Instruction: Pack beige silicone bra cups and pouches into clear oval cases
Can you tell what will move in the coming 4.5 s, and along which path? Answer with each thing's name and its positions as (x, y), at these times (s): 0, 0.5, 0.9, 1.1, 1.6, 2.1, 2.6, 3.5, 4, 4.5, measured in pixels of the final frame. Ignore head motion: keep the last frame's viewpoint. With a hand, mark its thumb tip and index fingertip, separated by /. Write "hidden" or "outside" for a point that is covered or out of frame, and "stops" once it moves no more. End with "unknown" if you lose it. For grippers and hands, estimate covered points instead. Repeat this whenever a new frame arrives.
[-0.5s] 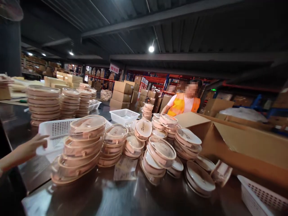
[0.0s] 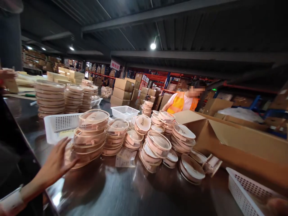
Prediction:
clear oval case with beige trim: (94, 119) (94, 119) (94, 118) (94, 118) (100, 114) (89, 117) (89, 117) (76, 120) (67, 120) (68, 120)
tall stack of clear oval cases: (86, 147) (90, 143) (90, 144) (88, 145) (87, 142) (82, 145) (80, 145) (76, 147) (67, 150) (67, 150)
short stack of clear oval cases: (115, 137) (115, 137) (115, 137) (115, 137) (115, 137) (115, 137) (115, 137) (109, 134) (102, 131) (101, 126)
left hand: (75, 154)/(70, 138) (81, 159)/(83, 144) (78, 159)/(79, 146) (84, 160)/(78, 145) (79, 154)/(72, 141) (75, 152)/(66, 137) (82, 125)/(78, 111) (71, 132)/(63, 121) (65, 133)/(54, 121) (58, 130)/(49, 117)

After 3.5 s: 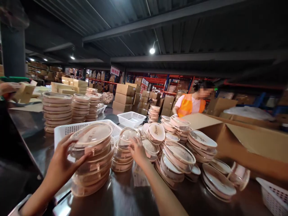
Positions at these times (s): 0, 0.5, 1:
clear oval case with beige trim: (91, 139) (83, 140) (82, 139)
tall stack of clear oval cases: (91, 170) (82, 175) (81, 174)
short stack of clear oval cases: (125, 150) (118, 148) (117, 142)
left hand: (87, 154)/(78, 141) (81, 157)/(68, 143) (73, 153)/(62, 136)
right hand: (130, 148)/(128, 139) (124, 141)/(119, 137) (110, 150)/(111, 142)

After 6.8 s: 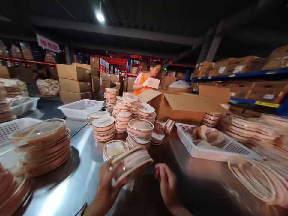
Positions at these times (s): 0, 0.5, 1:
clear oval case with beige trim: (131, 164) (129, 174) (117, 157)
beige silicone bra cup: hidden (129, 174) (151, 157)
left hand: (122, 174)/(124, 163) (115, 165)/(117, 161) (101, 149)/(104, 147)
right hand: (154, 169)/(150, 174) (143, 176)/(140, 171) (160, 158)/(157, 162)

